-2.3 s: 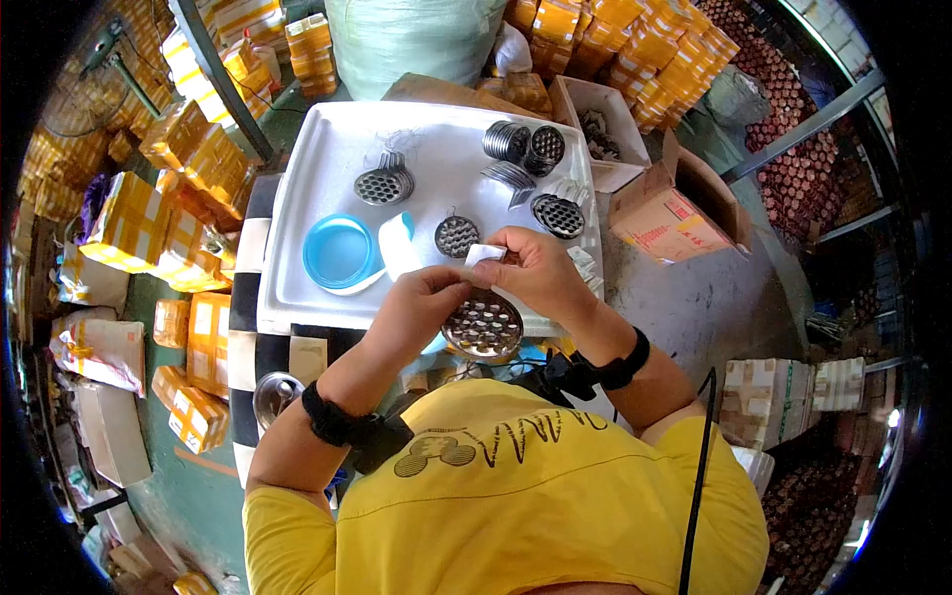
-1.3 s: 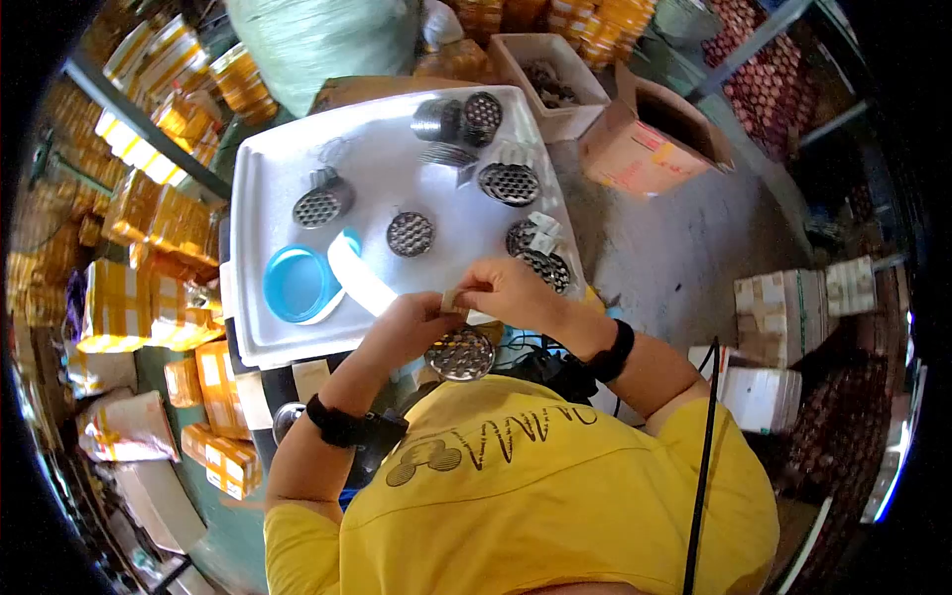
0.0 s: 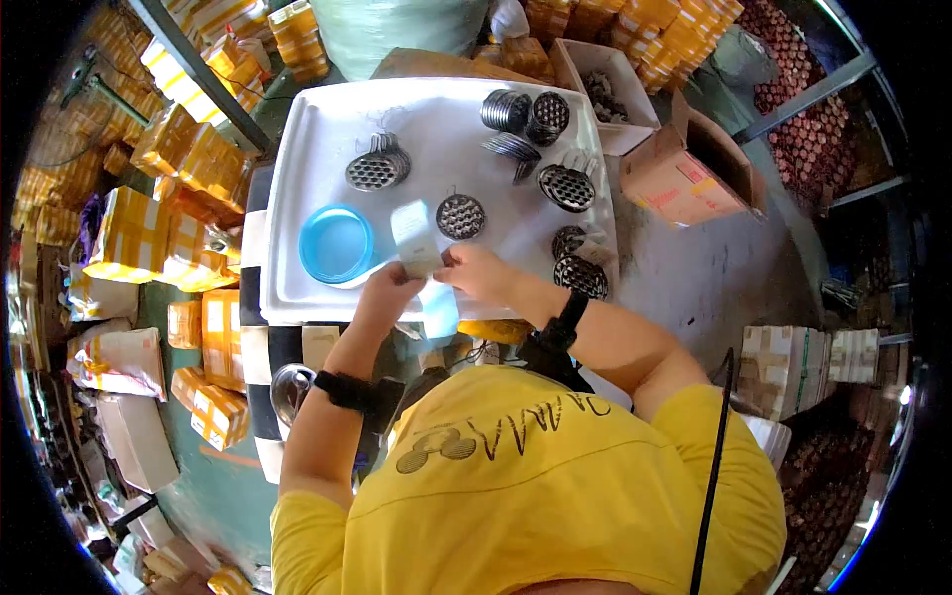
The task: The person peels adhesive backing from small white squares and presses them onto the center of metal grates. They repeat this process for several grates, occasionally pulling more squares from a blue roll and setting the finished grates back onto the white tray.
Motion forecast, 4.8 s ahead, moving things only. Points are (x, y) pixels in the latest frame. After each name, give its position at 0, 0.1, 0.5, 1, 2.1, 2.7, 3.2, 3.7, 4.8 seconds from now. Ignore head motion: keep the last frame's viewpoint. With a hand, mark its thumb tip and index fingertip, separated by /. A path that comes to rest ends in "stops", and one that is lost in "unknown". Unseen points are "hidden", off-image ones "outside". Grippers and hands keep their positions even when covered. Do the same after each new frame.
round perforated metal grate: (460, 217) (460, 217) (460, 217) (460, 217) (460, 217) (494, 256) (474, 316) (469, 315) (492, 309)
blue label backing strip: (425, 265) (428, 267) (422, 276) (433, 286) (368, 292) stops
white adhesive label: hidden hidden (426, 284) (430, 281) (576, 217) (605, 224) (512, 263) (509, 273) (486, 251)
left hand: (423, 283)/(417, 275) (426, 283)/(428, 273) (402, 258)/(422, 259) (407, 255)/(430, 265) (426, 209)/(408, 204) (495, 235)/(498, 229) (485, 286)/(496, 270) (476, 286)/(493, 280) (475, 280)/(490, 268)
right hand: (435, 275)/(436, 273) (431, 273)/(431, 271) (441, 275)/(431, 253) (444, 272)/(441, 259) (599, 231)/(611, 220) (624, 239)/(623, 228) (531, 262)/(513, 246) (549, 260)/(535, 213) (499, 251)/(499, 231)

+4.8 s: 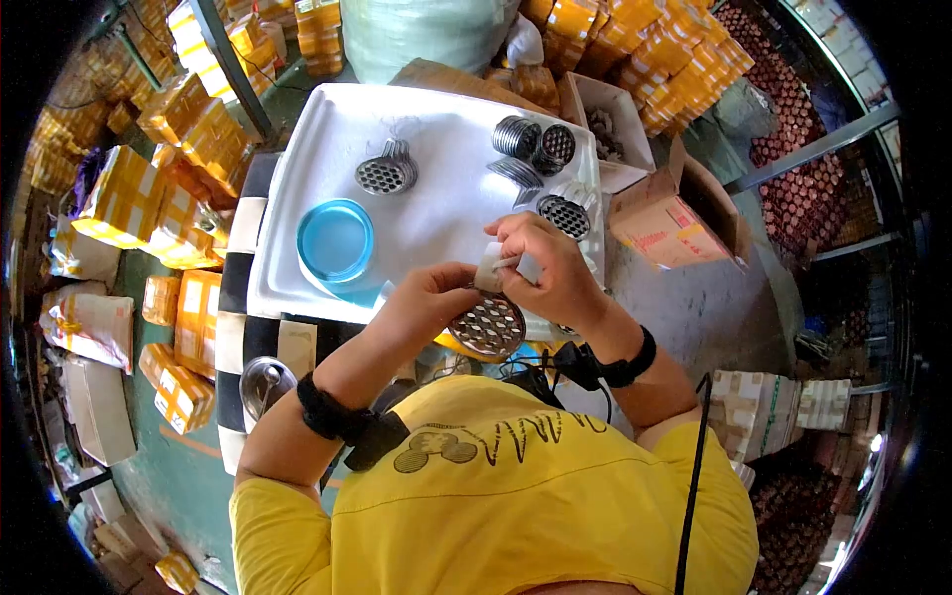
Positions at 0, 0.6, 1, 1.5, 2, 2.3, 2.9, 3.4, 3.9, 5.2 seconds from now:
round perforated metal grate: (486, 324) (487, 318) (482, 310) (486, 325) (485, 322) (475, 331) (479, 343) (576, 221) stops
blue label backing strip: (366, 296) (366, 296) (366, 296) (366, 296) (366, 296) (366, 296) (366, 296) (385, 311) (406, 312) (404, 290)
white adhesive label: (492, 268) (491, 262) (489, 249) (493, 258) (489, 262) (478, 272) hidden hidden hidden hidden
left hand: (478, 294)/(491, 285) (481, 285)/(490, 279) (474, 270)/(478, 273) (475, 284)/(483, 288) (474, 284)/(474, 289) (476, 292)/(478, 294) (493, 310)/(491, 309) (364, 298)/(362, 304) (392, 291)/(396, 293) (374, 240)/(393, 246)
right hand: (505, 270)/(509, 250) (500, 261)/(506, 248) (500, 259)/(516, 210) (492, 269)/(494, 261) (484, 272)/(485, 268) (489, 294)/(483, 280) (495, 291)/(497, 284) (602, 186)/(605, 176) (415, 303)/(414, 282) (408, 263)/(405, 251)

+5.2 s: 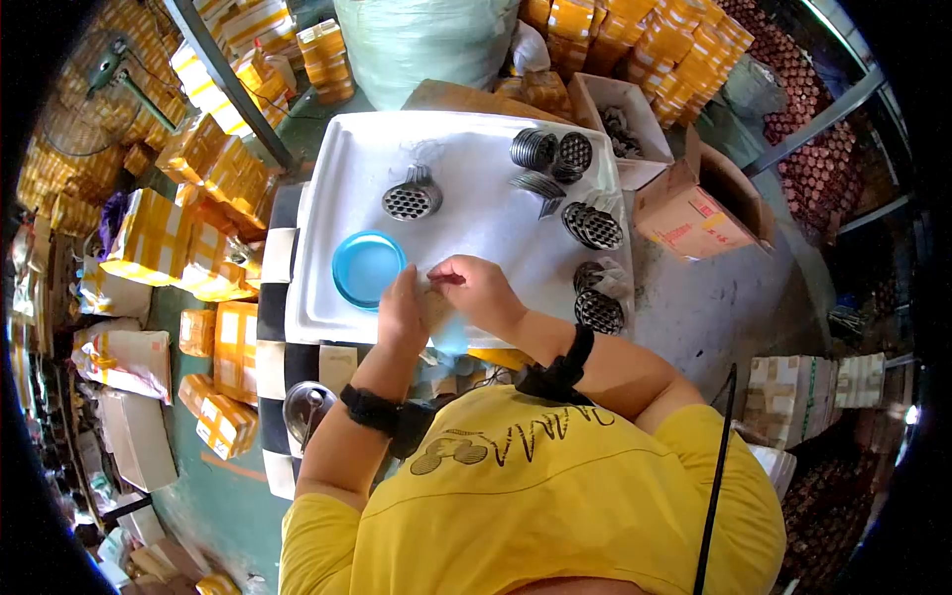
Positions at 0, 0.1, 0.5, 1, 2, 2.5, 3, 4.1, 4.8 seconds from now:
round perforated metal grate: (406, 201) (406, 201) (406, 201) (408, 199) (464, 303) (483, 339) (484, 341) (479, 371) (495, 327)
blue label backing strip: (440, 314) (439, 315) (415, 320) (379, 313) stops
white adhesive label: (433, 308) (432, 308) (483, 282) (569, 263) (482, 252) (511, 274) (506, 281) (498, 308) (479, 266)
left hand: (407, 265)/(425, 269) (401, 270)/(417, 271) (397, 292)/(399, 304) (395, 197)/(379, 194) (463, 278)/(475, 269) (482, 307)/(492, 288) (476, 313)/(492, 300) (480, 331)/(496, 322) (459, 299)/(480, 285)
right hand: (442, 284)/(437, 274) (438, 284)/(434, 276) (510, 283)/(509, 278) (587, 272)/(598, 250) (507, 256)/(497, 253) (528, 269)/(511, 246) (523, 277)/(508, 253) (547, 311)/(521, 297) (492, 264)/(498, 252)

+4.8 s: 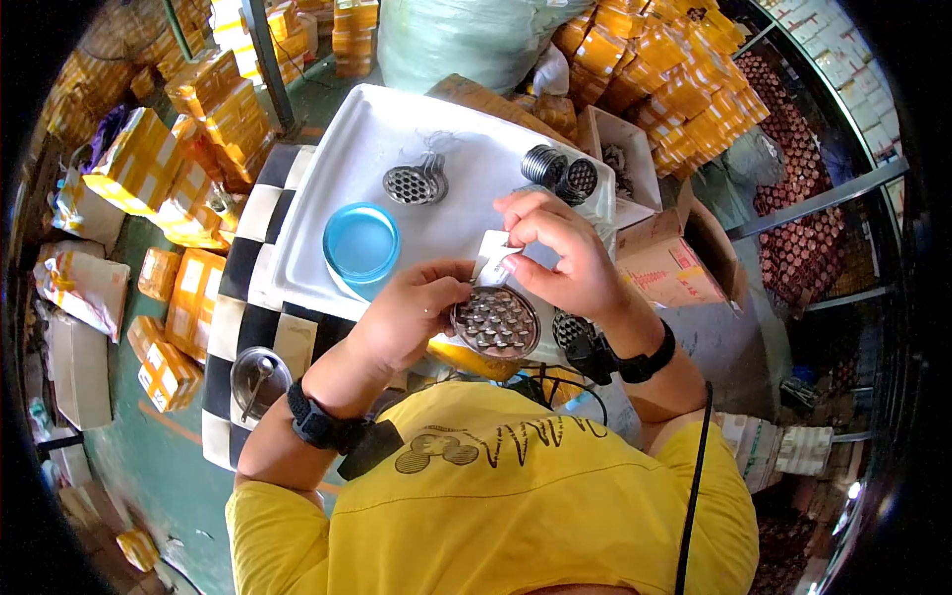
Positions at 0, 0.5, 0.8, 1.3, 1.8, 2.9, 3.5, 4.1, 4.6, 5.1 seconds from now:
round perforated metal grate: (494, 321) (496, 313) (494, 310) (486, 311) (487, 310) (495, 343) (502, 352) (577, 345) (577, 333) (576, 330)
blue label backing strip: (363, 290) (363, 290) (363, 290) (363, 290) (363, 290) (363, 290) (363, 290) (363, 290) (363, 290) (404, 332)
white adhesive label: (495, 257) (494, 249) (495, 246) (492, 246) (493, 249) hidden (507, 305) (591, 314) (591, 305) hidden
left hand: (467, 285)/(488, 277) (472, 281)/(491, 270) (481, 266)/(491, 268) (473, 267)/(479, 271) (476, 269)/(480, 271) (494, 290)/(486, 290) (505, 319)/(500, 310) (493, 297)/(498, 295) (395, 287)/(402, 284) (406, 309)/(392, 306)
right hand: (511, 258)/(522, 247) (509, 247)/(518, 238) (509, 248)/(522, 239) (494, 263)/(494, 235) (495, 250)/(499, 244) (498, 299)/(498, 288) (517, 327)/(514, 314) (597, 324)/(599, 317) (600, 315)/(607, 283) (540, 294)/(544, 280)

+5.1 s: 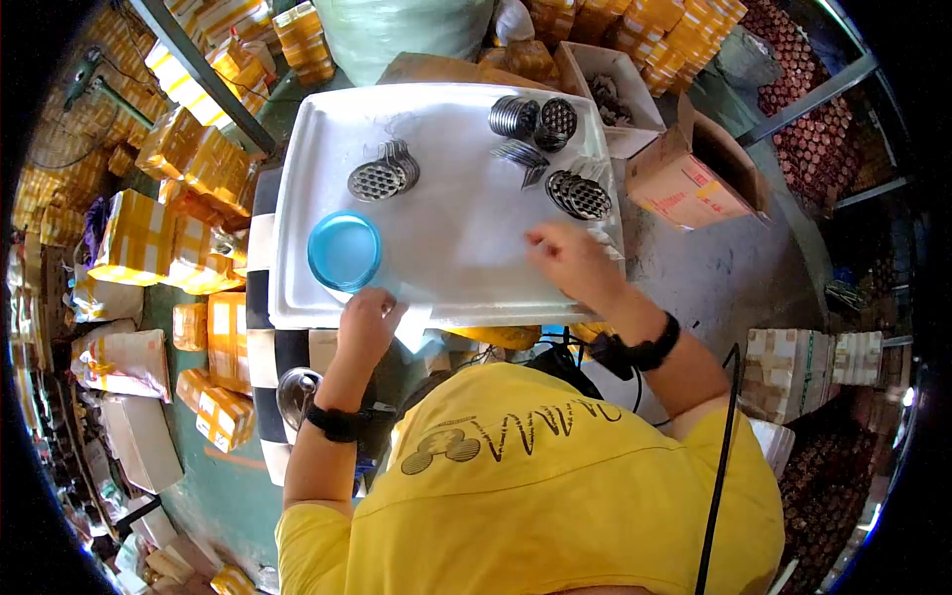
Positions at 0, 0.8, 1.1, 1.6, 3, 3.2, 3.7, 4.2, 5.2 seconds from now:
round perforated metal grate: (373, 180) (373, 180) (373, 180) (373, 180) (457, 306) (456, 318) (462, 332) (451, 327) (438, 332)
blue label backing strip: (411, 326) (416, 309) (422, 326) (420, 310) (349, 246) stops
white adhesive label: hidden hidden (413, 316) (407, 288) (483, 248) (493, 228) (486, 267) (474, 269) (439, 272)
left hand: (402, 305)/(388, 305) (387, 296)/(397, 287) (387, 285)/(411, 298) (386, 275)/(405, 277) (447, 279)/(451, 260) (451, 295)/(463, 258) (462, 307)/(476, 279) (445, 302)/(455, 284) (429, 302)/(446, 288)
right hand: (529, 260)/(532, 242) (410, 286)/(411, 273) (417, 297)/(406, 280) (446, 276)/(443, 271) (498, 238)/(498, 229) (516, 220)/(517, 213) (507, 256)/(509, 246) (493, 258)/(496, 250) (471, 280)/(461, 281)

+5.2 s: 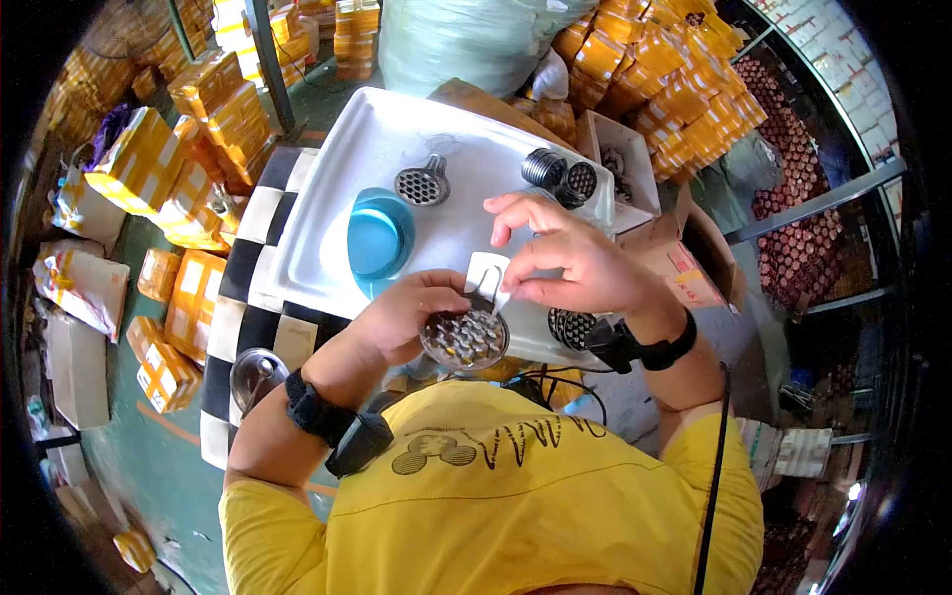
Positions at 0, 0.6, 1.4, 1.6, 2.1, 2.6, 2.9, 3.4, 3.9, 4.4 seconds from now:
round perforated metal grate: (464, 333) (480, 314) (480, 322) (483, 321) (484, 317) (483, 324) (491, 321) (497, 322) (514, 351) (600, 287)
white adhesive label: (488, 277) (487, 257) (493, 262) (491, 261) (491, 253) (496, 260) (498, 259) (504, 266) (563, 260) (607, 256)
left hand: (465, 303)/(481, 295) (464, 288)/(483, 278) (470, 296)/(489, 284) (478, 288)/(490, 285) (476, 276)/(482, 275) (477, 286)/(482, 289) (487, 288)/(493, 288) (486, 286)/(483, 285) (509, 323)/(504, 323) (489, 298)/(492, 277)
right hand: (522, 289)/(517, 285) (504, 248)/(508, 243) (507, 257)/(515, 251) (507, 256)/(514, 252) (511, 258)/(508, 241) (497, 268)/(497, 257) (501, 261)/(512, 258) (497, 286)/(509, 282) (524, 306)/(528, 301) (613, 262)/(607, 257)

